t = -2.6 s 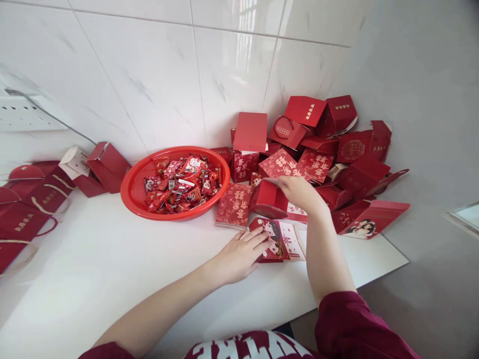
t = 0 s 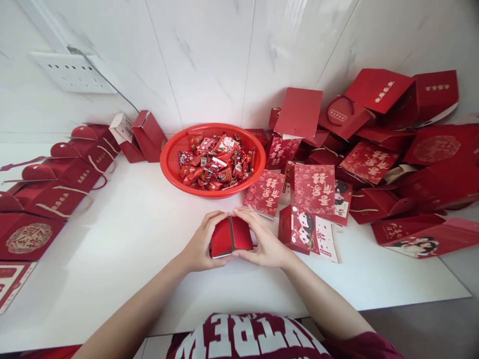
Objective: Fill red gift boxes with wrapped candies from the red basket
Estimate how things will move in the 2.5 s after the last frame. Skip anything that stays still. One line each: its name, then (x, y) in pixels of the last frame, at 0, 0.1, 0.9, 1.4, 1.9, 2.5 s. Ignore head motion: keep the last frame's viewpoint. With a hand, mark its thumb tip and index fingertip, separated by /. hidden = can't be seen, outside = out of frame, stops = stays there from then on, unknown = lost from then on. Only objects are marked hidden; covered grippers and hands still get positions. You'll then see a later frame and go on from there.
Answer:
left hand: (232, 257)/(228, 214) (231, 257)/(228, 215) (235, 263)/(235, 221) (230, 270)/(232, 232) (200, 232)/(197, 241) (201, 225)/(205, 217)
right hand: (234, 256)/(235, 212) (240, 243)/(238, 214) (244, 224)/(255, 235) stops

